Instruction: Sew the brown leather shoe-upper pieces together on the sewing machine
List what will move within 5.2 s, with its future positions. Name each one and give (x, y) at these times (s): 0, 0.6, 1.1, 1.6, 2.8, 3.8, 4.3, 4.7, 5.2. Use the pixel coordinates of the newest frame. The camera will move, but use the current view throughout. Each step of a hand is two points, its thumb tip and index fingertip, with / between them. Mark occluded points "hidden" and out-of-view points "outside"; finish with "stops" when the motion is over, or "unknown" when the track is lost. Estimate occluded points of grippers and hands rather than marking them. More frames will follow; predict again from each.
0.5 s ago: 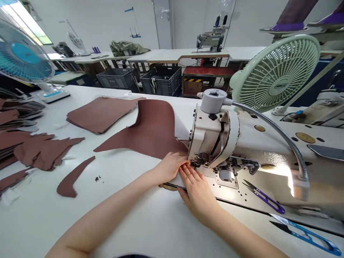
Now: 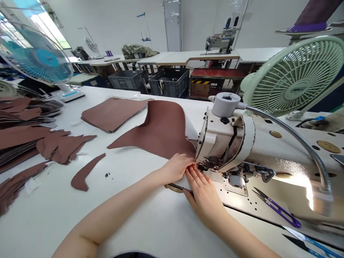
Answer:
large brown leather panel: (161, 131) (163, 130) (184, 107) (184, 100) stops
large brown leather panel: (113, 113) (113, 113) (113, 113) (113, 109) hidden (145, 211) (148, 206) (149, 206) (153, 203)
small pointed brown leather piece: hidden hidden hidden hidden (53, 152) (178, 176) (179, 177) (179, 177) (183, 175)
left hand: (187, 167)/(193, 170) (175, 156)/(172, 139) (167, 114)/(167, 105) (99, 115)/(102, 115) (63, 149)/(68, 144) (182, 185)/(194, 183) (183, 188)/(195, 183) (186, 187)/(195, 183) (189, 185)/(200, 181)
right hand: (186, 188)/(186, 170) (186, 197)/(178, 185) stops

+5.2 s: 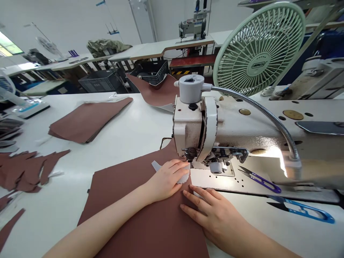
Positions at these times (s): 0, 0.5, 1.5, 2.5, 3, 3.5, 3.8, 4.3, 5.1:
large brown leather panel: (142, 209) (143, 207) (145, 197) (143, 178) (141, 170) (139, 166) (140, 165) (142, 158) (142, 150)
small pointed brown leather piece: (171, 171) (171, 169) (178, 165) (178, 161) (174, 156) (155, 120) (148, 133) (149, 131) (151, 124)
left hand: (179, 180)/(188, 174) (178, 177)/(189, 172) (181, 168)/(185, 173) (184, 163)/(184, 165) (184, 162)/(185, 165) (183, 163)/(185, 168) (182, 165)/(185, 169) (181, 167)/(184, 173) (179, 169)/(182, 176)
right hand: (196, 220)/(182, 206) (196, 215)/(182, 202) (195, 221)/(188, 211) (191, 199)/(184, 189) (194, 198)/(183, 183) (192, 193)/(182, 179) (192, 189)/(184, 179) (189, 183)/(182, 178) (179, 198)/(174, 182)

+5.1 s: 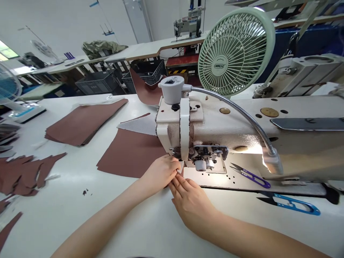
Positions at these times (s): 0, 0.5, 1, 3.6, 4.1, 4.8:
large brown leather panel: (135, 150) (136, 147) (136, 143) (122, 181) (112, 221) (118, 214)
curved brown leather strip: (6, 230) (6, 230) (6, 230) hidden (169, 179) (171, 180)
small pointed brown leather piece: (144, 125) (145, 123) (146, 121) (44, 186) outside (30, 257)
left hand: (172, 168)/(175, 175) (175, 166)/(176, 173) (175, 167)/(179, 169) unknown
right hand: (172, 197)/(168, 181) (165, 197)/(166, 178) (164, 192)/(168, 172) (168, 198)/(155, 194) (171, 204)/(162, 204) (174, 204)/(164, 200)

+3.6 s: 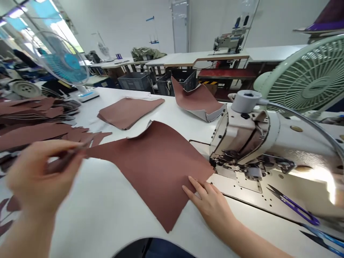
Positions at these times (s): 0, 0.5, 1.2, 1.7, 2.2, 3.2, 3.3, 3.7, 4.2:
large brown leather panel: (159, 166) (153, 195) (159, 192) (163, 188) (164, 186) (164, 178) (164, 177) (164, 170) (168, 161)
curved brown leather strip: hidden (204, 178) (203, 179) (208, 176) (209, 175) (211, 173) (211, 172) (211, 170) (212, 165)
small pointed brown leather piece: (110, 151) (97, 204) (111, 197) (115, 194) (115, 193) (120, 193) (120, 193) (118, 184) (124, 176)
right hand: (198, 195)/(185, 187) (205, 201)/(194, 198) (206, 202)/(196, 195) (212, 198)/(202, 192) (208, 206)/(200, 193) (215, 199)/(207, 186) (215, 201)/(208, 188) (212, 213)/(206, 201) (216, 200)/(208, 191)

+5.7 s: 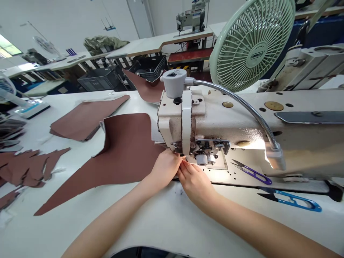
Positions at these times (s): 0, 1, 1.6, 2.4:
large brown leather panel: (126, 150) (129, 141) (131, 135) (138, 126)
curved brown leather strip: (159, 133) (157, 125) (161, 122) (168, 119)
small pointed brown leather piece: (70, 188) (86, 166) (90, 157) (98, 143)
left hand: (177, 158)/(179, 164) (176, 160)/(177, 167) (172, 159)/(182, 163) (170, 156)/(177, 155)

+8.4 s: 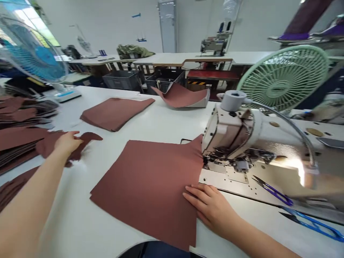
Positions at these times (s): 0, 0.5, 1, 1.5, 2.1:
large brown leather panel: (152, 186) (150, 200) (145, 200) (147, 201) (153, 202)
small pointed brown leather piece: (82, 143) (188, 168) (190, 170) (190, 168) (192, 167)
left hand: (89, 130)/(89, 132) (188, 176)/(200, 175) (197, 178)/(201, 180) (195, 175)/(201, 179) (199, 173)/(203, 176)
right hand: (196, 207)/(184, 195) (207, 209)/(192, 203) (208, 211)/(194, 202) (209, 210)/(194, 202) (213, 205)/(198, 200)

